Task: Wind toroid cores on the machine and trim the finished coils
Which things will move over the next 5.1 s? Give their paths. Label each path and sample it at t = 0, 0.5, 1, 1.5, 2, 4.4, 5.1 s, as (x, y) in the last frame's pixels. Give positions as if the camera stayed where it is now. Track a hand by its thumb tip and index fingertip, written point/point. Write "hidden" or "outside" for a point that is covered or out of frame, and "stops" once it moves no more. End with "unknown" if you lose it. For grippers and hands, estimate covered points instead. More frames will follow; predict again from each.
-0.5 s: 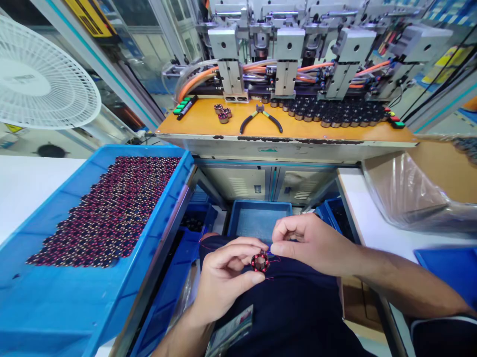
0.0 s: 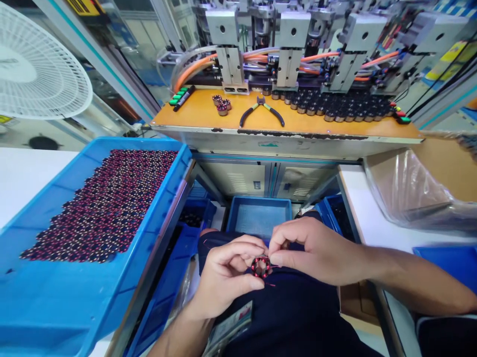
toroid coil with red wire: (261, 267) (259, 269) (262, 273) (263, 259) (264, 250) (251, 268) (243, 252)
left hand: (266, 289)/(262, 255) (271, 298)/(266, 262) (263, 304)/(269, 266) (275, 281)/(269, 249) (264, 264)/(264, 245) (251, 297)/(252, 263) (245, 271)/(239, 252)
right hand: (270, 258)/(272, 269) (277, 274)/(283, 284) (275, 282)/(274, 275) (274, 257)/(273, 259) (279, 249)/(277, 256) (274, 276)/(269, 272) (259, 252)/(258, 260)

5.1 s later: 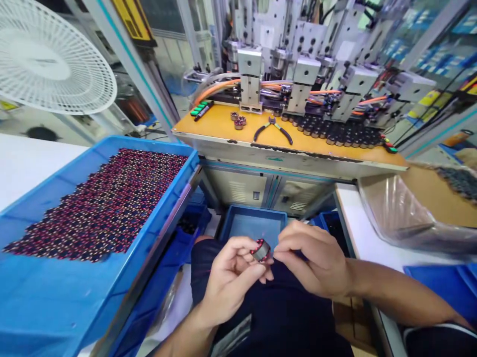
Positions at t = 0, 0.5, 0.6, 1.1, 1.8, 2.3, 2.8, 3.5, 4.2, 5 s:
toroid coil with red wire: (262, 250) (263, 247) (262, 246) (270, 246) (273, 242) (264, 246) (263, 255) (218, 245) (245, 235) (246, 237)
green and black cutting pliers: (273, 128) (273, 128) (273, 128) (273, 128) (273, 128) (273, 128) (273, 128) (262, 138) (286, 248) (280, 267)
left hand: (262, 268)/(257, 251) (263, 262)/(255, 247) (262, 262)/(254, 248) (245, 236)/(254, 230) (268, 257)/(276, 238) (262, 256)/(269, 243) (258, 268)/(270, 257) (219, 257)/(220, 249) (244, 248)/(250, 239) (246, 249)/(252, 240)
right hand: (279, 249)/(276, 257) (276, 248)/(279, 258) (271, 254)/(278, 265) (270, 259)/(266, 243) (285, 263)/(281, 253) (300, 234)/(301, 242) (278, 250)/(283, 265) (253, 140)/(270, 124) (288, 271)/(278, 247) (290, 297)/(268, 252)

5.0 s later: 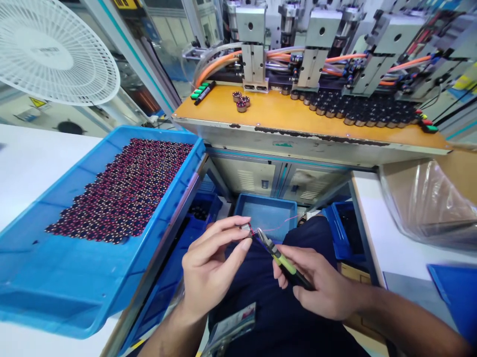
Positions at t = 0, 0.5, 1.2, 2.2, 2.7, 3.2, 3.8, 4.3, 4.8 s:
toroid coil with red wire: (247, 230) (247, 231) (249, 239) (242, 235) (194, 250) (107, 254) hidden hidden hidden
toroid coil with red wire: (243, 103) (243, 103) (243, 103) (243, 103) (243, 103) (243, 103) (243, 103) (229, 104) (219, 129)
green and black cutting pliers: (283, 263) (284, 262) (290, 271) (284, 249) (278, 100) (280, 106) (273, 107) (275, 106) (279, 102)
left hand: (247, 242)/(252, 235) (246, 243)/(251, 236) (244, 254)/(227, 243) (242, 248)/(235, 234) (188, 250)/(198, 239) (116, 256)/(116, 248) (121, 212)/(120, 204) (244, 101)/(237, 95) (229, 126)/(205, 107)
right hand: (293, 294)/(269, 247) (289, 287)/(265, 265) (303, 302)/(274, 253) (290, 273)/(271, 259) (276, 113)/(280, 101) (277, 115)/(285, 107) (273, 113)/(279, 111) (273, 112)/(279, 106) (273, 107)/(278, 100)

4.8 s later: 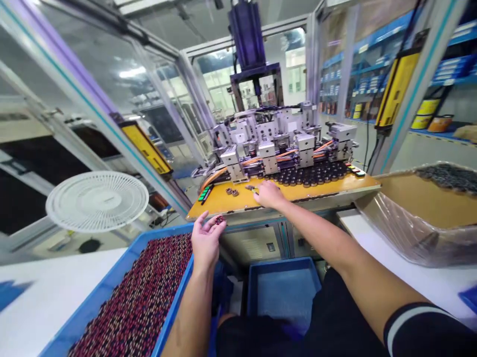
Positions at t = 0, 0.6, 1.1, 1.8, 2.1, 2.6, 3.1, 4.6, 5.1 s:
toroid coil with red wire: (218, 221) (238, 306) (252, 313) (260, 319) (267, 317) (267, 323) (266, 325) (266, 337) (265, 340)
left hand: (224, 219)/(208, 211) (243, 314)/(213, 290) (256, 327)/(229, 299) (259, 330)/(250, 308) (270, 333)/(264, 305) (269, 334)/(266, 311) (269, 337)/(266, 313) outside/(268, 317) outside/(270, 332)
right hand: (252, 193)/(254, 187) (271, 318)/(272, 329) (249, 312)/(262, 311) (268, 306)/(280, 319) (265, 312)/(276, 317) (268, 316)/(278, 314) (272, 312)/(281, 315) (272, 326)/(275, 338) (281, 322)/(275, 315)

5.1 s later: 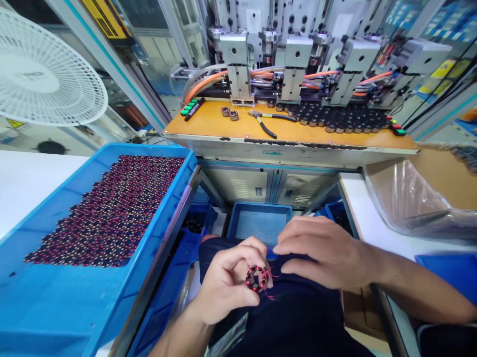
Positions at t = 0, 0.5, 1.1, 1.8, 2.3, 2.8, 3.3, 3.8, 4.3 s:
toroid coil with red wire: (257, 279) (261, 277) (262, 264) (248, 304) (247, 299) (239, 268) (244, 267) (244, 286) (238, 274)
left hand: (261, 311)/(266, 274) (264, 305)/(270, 269) (263, 276)/(265, 261) (246, 311)/(262, 284) outside/(209, 302) (242, 313)/(228, 288) (249, 284)/(247, 264) (227, 285)/(259, 281) (243, 303)/(218, 286)
right hand: (282, 268)/(275, 259) (274, 282)/(273, 280) (276, 266)/(273, 271) (254, 296)/(264, 313) (271, 279)/(265, 283) (256, 268)/(258, 267) (260, 277)/(257, 277) (262, 282)/(257, 287) (262, 255)/(253, 266)

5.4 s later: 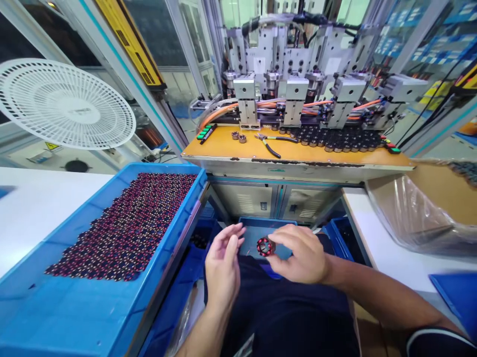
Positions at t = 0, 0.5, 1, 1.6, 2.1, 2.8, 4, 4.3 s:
toroid coil with red wire: (265, 247) (263, 256) (262, 260) (263, 263) (239, 259) (227, 251) (238, 251) (240, 252)
green and black cutting pliers: (271, 143) (271, 143) (271, 143) (271, 143) (271, 143) (287, 188) (277, 279) (279, 270)
left hand: (235, 240)/(235, 233) (263, 267)/(262, 245) (264, 271)/(264, 258) (259, 276)/(268, 263) (239, 273)/(244, 267) (229, 260)/(230, 256) (239, 264)/(242, 257) (239, 265)/(243, 259)
right hand: (268, 250)/(264, 244) (271, 270)/(267, 260) (272, 264)/(271, 271) (278, 267)/(277, 264) (265, 159)/(269, 154) (292, 202)/(278, 179) (286, 307)/(265, 295) (283, 297)/(264, 274)

